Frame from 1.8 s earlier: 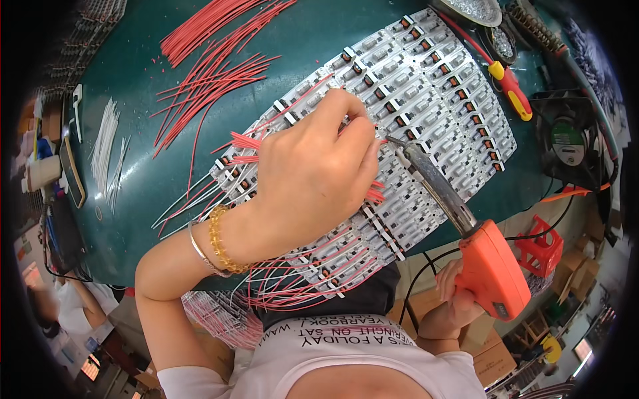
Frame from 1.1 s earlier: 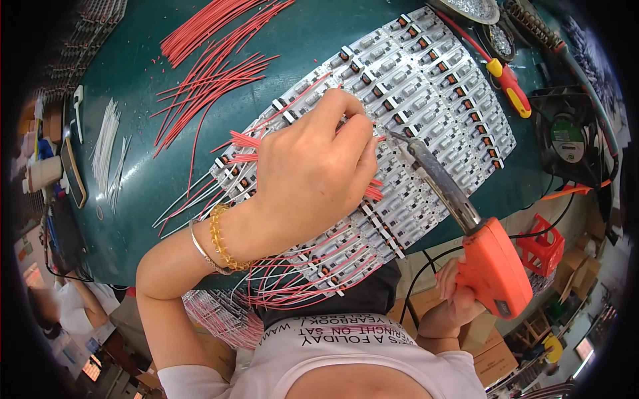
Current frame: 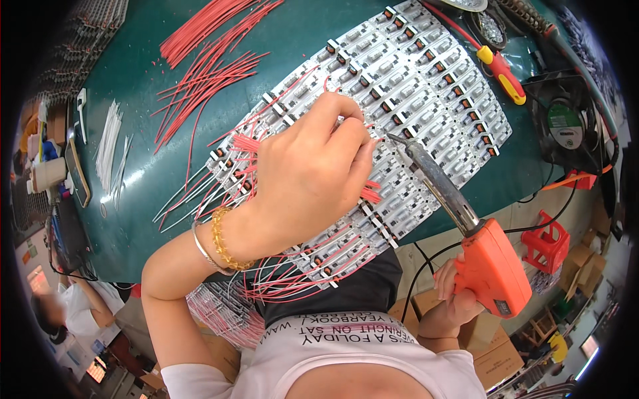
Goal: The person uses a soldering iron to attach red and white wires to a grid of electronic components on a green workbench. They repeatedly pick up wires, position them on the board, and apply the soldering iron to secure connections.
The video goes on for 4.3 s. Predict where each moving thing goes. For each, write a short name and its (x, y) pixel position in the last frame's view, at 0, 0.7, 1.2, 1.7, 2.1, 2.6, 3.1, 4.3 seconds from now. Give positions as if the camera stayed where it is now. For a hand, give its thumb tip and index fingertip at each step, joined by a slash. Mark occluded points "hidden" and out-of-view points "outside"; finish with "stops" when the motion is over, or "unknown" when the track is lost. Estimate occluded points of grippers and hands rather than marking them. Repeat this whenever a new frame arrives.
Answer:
orange soldering gun: (485, 247) (482, 242) (492, 245) (497, 249) (504, 250) (492, 260) (488, 262) (497, 268)
bunch of red wires: (306, 169) (304, 168) (305, 165) (313, 173) (312, 190) (314, 184) (318, 183) (324, 178)
left hand: (360, 145)/(355, 142) (362, 142)/(356, 143) (365, 141)/(356, 142) (361, 155)/(340, 160) (314, 133)/(304, 142) (374, 161)/(367, 160) (375, 161)/(367, 162) (377, 172)/(375, 170)
right hand: (461, 300)/(459, 247) (451, 293)/(467, 239) (465, 300)/(465, 235) (476, 305)/(470, 237) (483, 303)/(476, 237) (466, 315)/(466, 247) (456, 306)/(454, 269) (473, 323)/(469, 253)

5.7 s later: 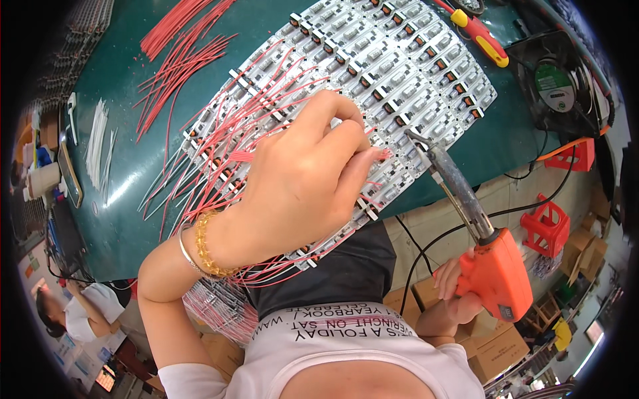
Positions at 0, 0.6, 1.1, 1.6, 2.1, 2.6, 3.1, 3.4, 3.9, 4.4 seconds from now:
orange soldering gun: (494, 255) (487, 257) (494, 258) (483, 259) (483, 258) (488, 260) (492, 269) (482, 266) (491, 269) (494, 275)
bunch of red wires: (307, 160) (309, 159) (313, 162) (317, 166) (319, 166) (320, 167) (326, 179) (328, 181) (327, 180) (333, 190)
left hand: (359, 155)/(359, 150) (367, 152)/(356, 151) (362, 158)/(365, 157) (375, 156)/(377, 155) (375, 154)/(373, 155) (376, 153)/(375, 154) (382, 170)/(382, 170) (384, 166)/(383, 168) (386, 166)/(385, 167) (389, 179)/(388, 176)
right hand: (470, 308)/(464, 239) (468, 300)/(446, 285) (471, 311)/(466, 242) (464, 307)/(449, 296) (465, 304)/(449, 286) (464, 309)/(463, 244) (468, 319)/(466, 253) (461, 306)/(447, 289) (466, 318)/(464, 254) (470, 321)/(468, 257)

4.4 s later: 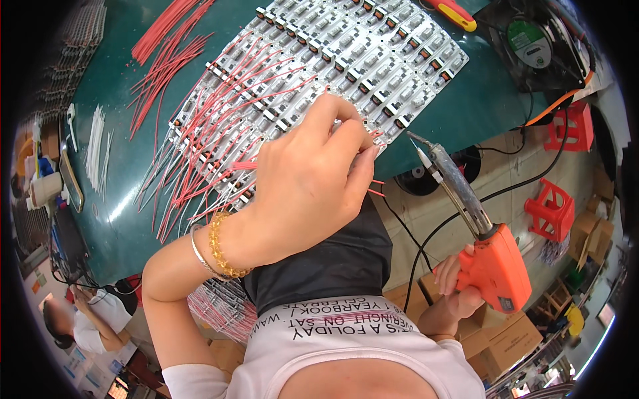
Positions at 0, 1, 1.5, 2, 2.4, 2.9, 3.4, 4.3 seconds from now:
orange soldering gun: (493, 250) (488, 253) (504, 236) (507, 208) (508, 182) (604, 113) (535, 39) (443, 79)
bunch of red wires: (307, 166) (307, 169) (313, 149) (173, 55) (149, 50) (146, 61) stops
bunch of white wires: (96, 144) (96, 144) (96, 144) (96, 144) (96, 144) (101, 131) (108, 83) (220, 60)
left hand: (363, 151)/(361, 147) (368, 151)/(368, 149) (370, 153)/(361, 140) (188, 54)/(181, 50) (172, 35)/(165, 23) (111, 134)/(107, 130) (122, 83)/(125, 91) (247, 46)/(236, 59)
right hand: (471, 303)/(464, 234) (462, 306)/(459, 236) (477, 292)/(474, 218) (486, 268)/(477, 198) (483, 249)/(474, 173) (595, 160)/(586, 106) (578, 118)/(484, 56) (432, 145)/(439, 118)

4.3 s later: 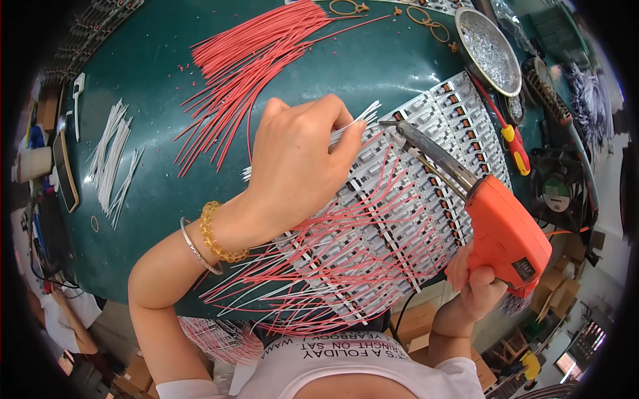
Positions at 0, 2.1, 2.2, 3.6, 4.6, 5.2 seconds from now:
orange soldering gun: (494, 214) (575, 173) (572, 184) (502, 250) (489, 254) (485, 266)
bunch of white wires: (329, 137) (351, 117) (340, 134) (352, 143) (356, 173) (363, 180)
left hand: (362, 132)/(340, 136) (364, 115)/(343, 124) (367, 125)/(347, 133) (375, 142)/(354, 150) (374, 162)/(359, 170) (383, 173)/(372, 179)
right hand: (478, 271)/(476, 232) (552, 189)/(532, 189) (556, 211)/(538, 194) (476, 305)/(478, 249) (465, 308)/(468, 249) (470, 317)/(468, 264)

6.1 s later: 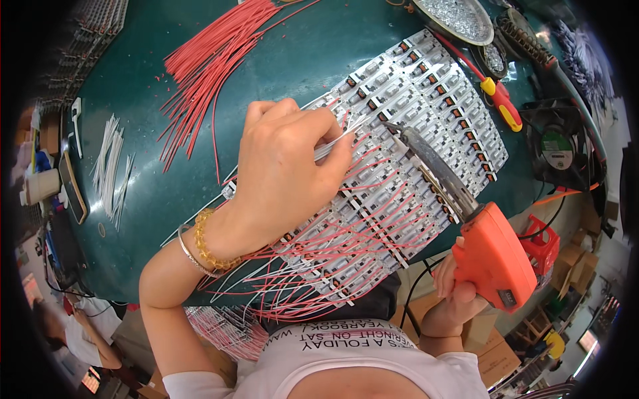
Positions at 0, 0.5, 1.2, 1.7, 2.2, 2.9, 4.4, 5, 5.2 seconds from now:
orange soldering gun: (487, 236) (479, 238) (484, 244) (487, 241) (496, 255) (489, 259) (497, 270) (479, 269) (488, 271)
bunch of white wires: (323, 150) (325, 166) (327, 165) (329, 163) (345, 169) (351, 170) (349, 187) (371, 194) (373, 195)
left hand: (344, 139)/(330, 144) (347, 163)/(332, 165) (350, 160)/(333, 164) (349, 153)/(335, 156) (362, 161)/(351, 168) (362, 160)/(353, 169) (373, 173)/(365, 178) (378, 183)/(374, 196) (379, 183)/(374, 195)
right hand: (477, 275)/(465, 235) (458, 296)/(460, 238) (453, 293)/(464, 243) (470, 300)/(464, 236) (471, 311)/(463, 249) (455, 306)/(467, 254) (475, 319)/(470, 260) (451, 318)/(450, 284) (461, 319)/(465, 264)

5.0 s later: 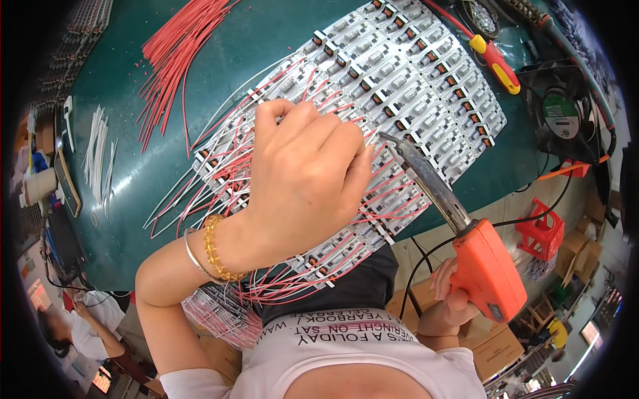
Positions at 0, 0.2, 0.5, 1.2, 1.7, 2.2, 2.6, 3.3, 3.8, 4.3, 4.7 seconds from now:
orange soldering gun: (480, 249) (490, 252) (497, 253) (489, 259) (497, 265) (481, 262) (493, 265) (506, 235) (507, 247) (505, 267) (487, 273)
bunch of white wires: (347, 160) (350, 161) (343, 162) (368, 167) (369, 168) (382, 173) (391, 169) hidden hidden hidden hidden
small bunch of white wires: (109, 177) (109, 177) (109, 177) (109, 177) (109, 177) (109, 177) (109, 177) (116, 166) (109, 141) (350, 196) (358, 200)
left hand: (356, 148)/(349, 161) (356, 148)/(349, 161) (358, 151)/(350, 157) (368, 158)/(364, 167) (371, 169)/(369, 168) (371, 168)/(375, 174) (380, 166)/(381, 172) (115, 165)/(109, 148) (113, 132)/(120, 131) (367, 188)/(355, 188) (370, 190)/(360, 195)
right hand: (449, 304)/(448, 266) (460, 305)/(464, 243) (476, 307)/(468, 241) (464, 308)/(460, 258) (472, 317)/(467, 253) (451, 309)/(454, 268) (468, 312)/(469, 253) (489, 278)/(485, 226) (484, 290)/(478, 240) (478, 316)/(478, 252) (464, 318)/(452, 288)

